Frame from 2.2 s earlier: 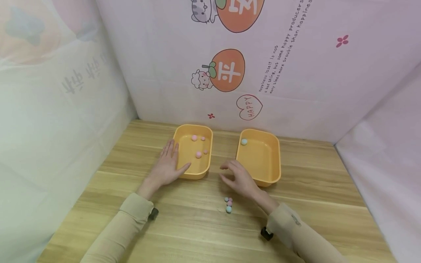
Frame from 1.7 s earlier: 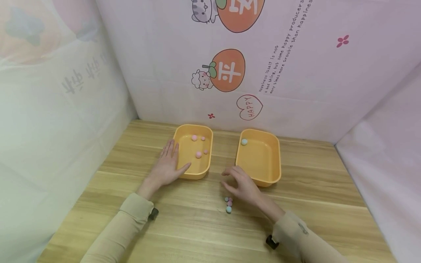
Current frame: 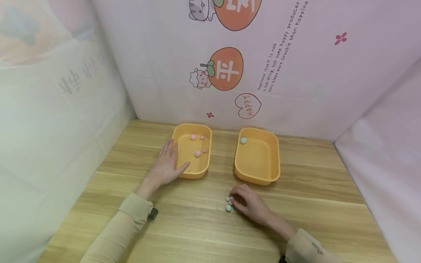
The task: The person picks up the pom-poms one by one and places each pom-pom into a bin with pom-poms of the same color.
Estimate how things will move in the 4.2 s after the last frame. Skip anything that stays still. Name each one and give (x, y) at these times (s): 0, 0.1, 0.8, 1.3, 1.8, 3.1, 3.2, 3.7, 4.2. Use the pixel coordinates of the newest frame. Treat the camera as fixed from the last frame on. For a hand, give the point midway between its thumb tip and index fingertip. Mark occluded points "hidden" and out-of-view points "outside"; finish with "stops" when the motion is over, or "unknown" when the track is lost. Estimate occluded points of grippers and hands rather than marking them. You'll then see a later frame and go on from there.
small pink pom-pom: (232, 198) (232, 198) (233, 198) (234, 197) (235, 197) (221, 178) (218, 175) (212, 167) (210, 155)
right hand: (235, 199) (235, 199) (236, 201) (238, 199) (239, 199) (224, 179) (222, 177) (216, 168) (213, 155)

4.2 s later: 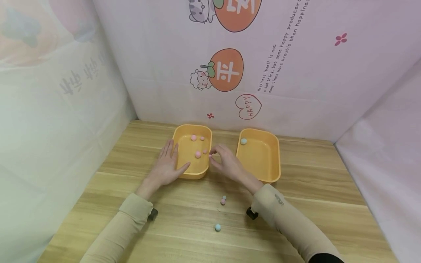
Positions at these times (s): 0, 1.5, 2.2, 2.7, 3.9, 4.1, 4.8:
small pink pom-pom: (210, 156) (198, 171) hidden hidden hidden hidden hidden
right hand: (214, 156) (210, 149) (220, 163) (222, 175) (225, 197) (225, 199) (225, 203)

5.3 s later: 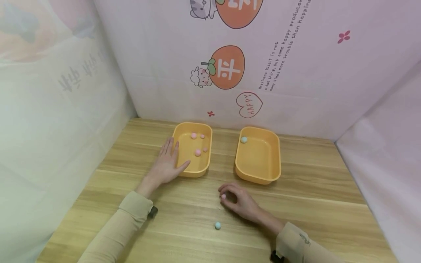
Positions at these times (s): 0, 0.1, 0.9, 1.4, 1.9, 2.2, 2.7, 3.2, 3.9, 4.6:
medium pink pom-pom: (224, 197) (223, 194) (223, 184) (220, 175) (217, 165) (216, 159) (212, 149) (207, 145) (204, 143) (204, 154)
right hand: (225, 198) (224, 195) (224, 184) (223, 176) (219, 165) (218, 159) (214, 148) (209, 145) (206, 145) (224, 148)

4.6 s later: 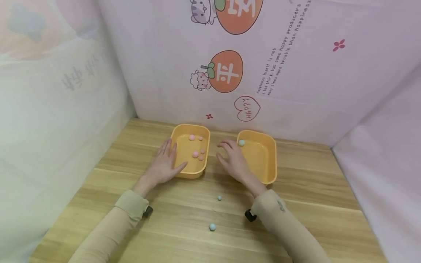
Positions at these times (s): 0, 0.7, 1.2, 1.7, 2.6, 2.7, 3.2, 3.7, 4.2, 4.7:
right hand: (220, 150) (248, 162) (263, 163) (265, 163) (267, 163) (267, 162) (263, 166) unknown

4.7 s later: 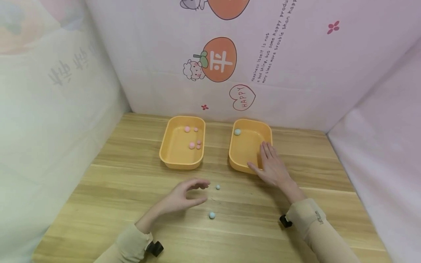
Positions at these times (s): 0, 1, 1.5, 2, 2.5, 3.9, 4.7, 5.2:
larger light blue pom-pom: (212, 215) (212, 215) (212, 215) (212, 215) (218, 206) (225, 156) (242, 149) (244, 146)
left hand: (212, 192) (220, 213) (216, 217) (218, 218) (225, 208) (234, 156) (249, 149) (251, 146)

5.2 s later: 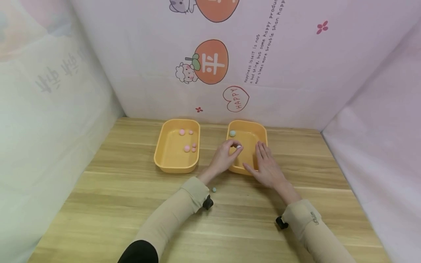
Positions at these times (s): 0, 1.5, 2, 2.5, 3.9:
larger light blue pom-pom: (239, 148) (231, 151) stops
left hand: (246, 147) (235, 156) (228, 166) (221, 178) (221, 191)

